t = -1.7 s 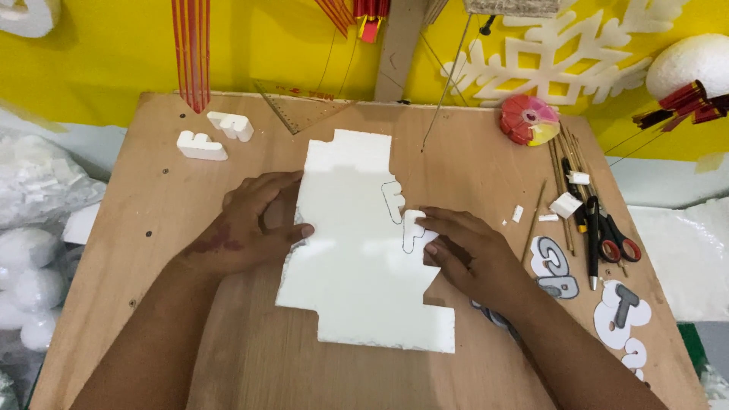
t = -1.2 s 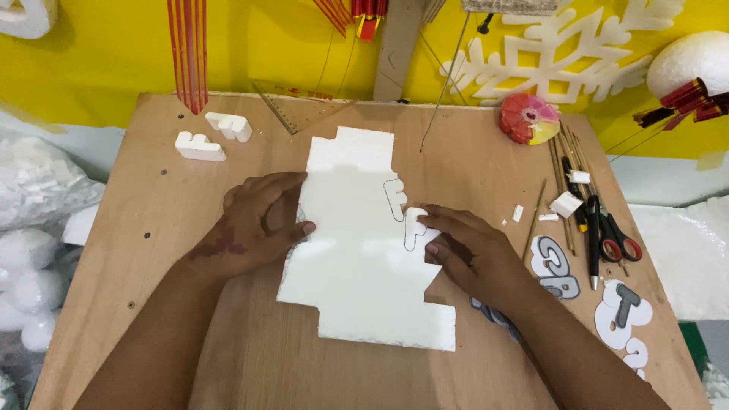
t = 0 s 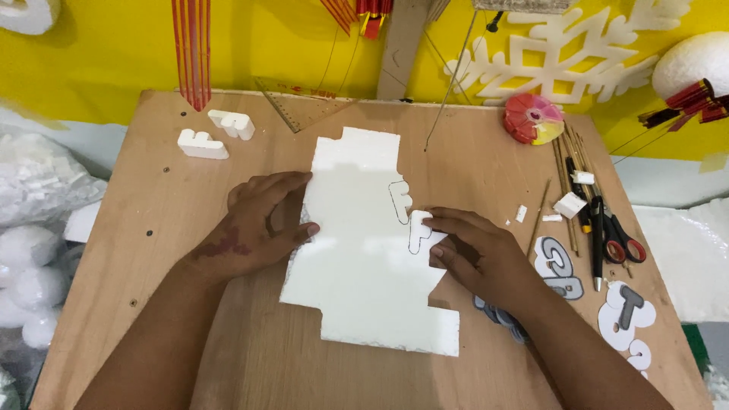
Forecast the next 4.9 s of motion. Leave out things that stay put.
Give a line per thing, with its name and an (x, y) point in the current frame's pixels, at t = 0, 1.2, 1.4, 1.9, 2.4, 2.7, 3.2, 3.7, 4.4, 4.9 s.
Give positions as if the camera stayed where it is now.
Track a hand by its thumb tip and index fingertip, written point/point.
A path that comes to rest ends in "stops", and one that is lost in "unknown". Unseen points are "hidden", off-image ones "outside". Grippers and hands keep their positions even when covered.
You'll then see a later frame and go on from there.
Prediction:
left hand: (311, 225)/(310, 175) (315, 228)/(311, 176) (314, 229)/(312, 177) (316, 227)/(313, 176) (311, 231)/(301, 186) (313, 229)/(311, 183) (311, 232)/(312, 185) (312, 261)/(310, 188) (313, 283)/(312, 187) (316, 280)/(314, 187)

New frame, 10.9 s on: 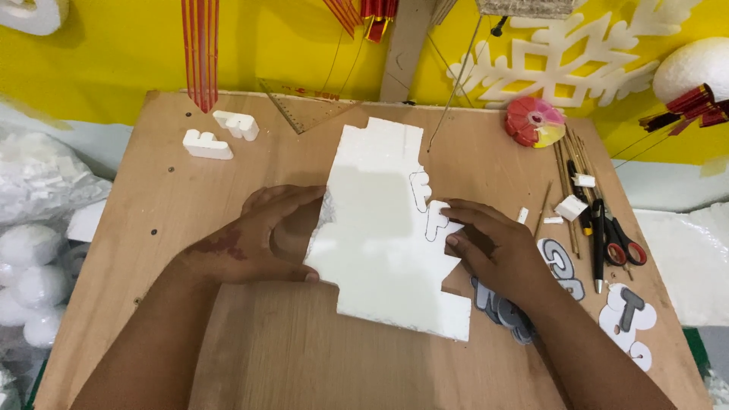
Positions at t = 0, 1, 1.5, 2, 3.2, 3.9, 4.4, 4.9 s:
white foam sheet with traced letters: (382, 225) (382, 221) (381, 219) (380, 218) (379, 213) (379, 211) stops
left hand: (315, 282)/(319, 192) (315, 276)/(318, 191) (313, 274)/(316, 191) (312, 270)/(317, 191) (313, 264)/(317, 191) (314, 262)/(319, 191) (313, 260)/(319, 191) (314, 255)/(320, 188)
right hand: (453, 239)/(443, 210) (451, 237)/(441, 211) (448, 236)/(439, 210) (448, 232)/(439, 208) (449, 226)/(441, 199) stops

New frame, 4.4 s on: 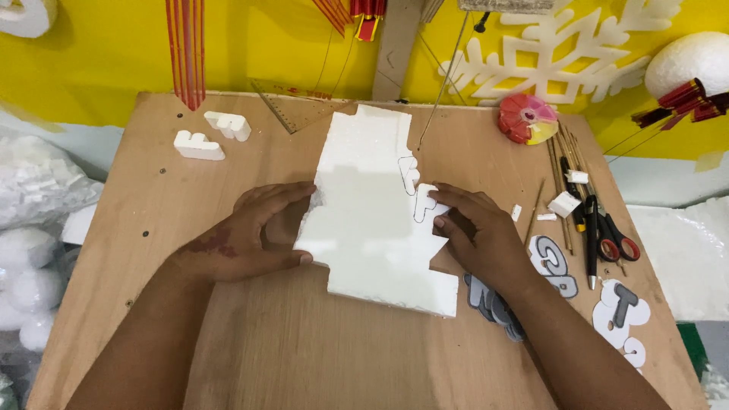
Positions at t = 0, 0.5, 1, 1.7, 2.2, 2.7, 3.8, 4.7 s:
left hand: (305, 260)/(311, 190) (306, 255)/(312, 187) (310, 250)/(317, 189) (308, 253)/(314, 194) (309, 252)/(313, 192) (306, 251)/(312, 190) (306, 244)/(310, 189) (302, 243)/(311, 188)

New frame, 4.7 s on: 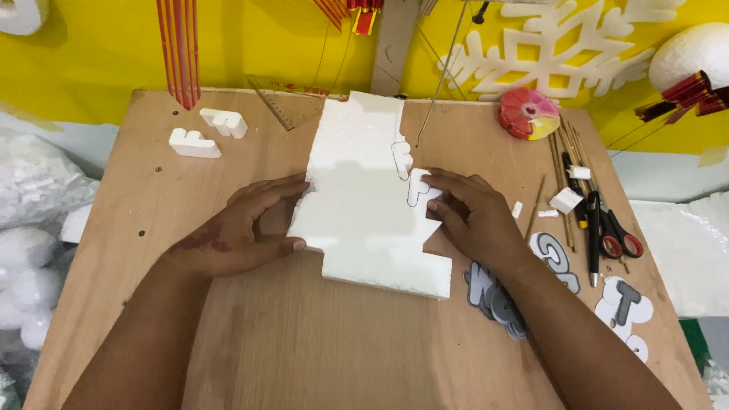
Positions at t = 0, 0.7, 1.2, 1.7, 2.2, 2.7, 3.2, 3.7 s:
left hand: (298, 242)/(308, 185) (296, 245)/(303, 184) (295, 241)/(301, 182) (293, 243)/(300, 184) (288, 243)/(297, 187) (287, 244)/(296, 188) (287, 246)/(295, 188) (286, 252)/(295, 188)

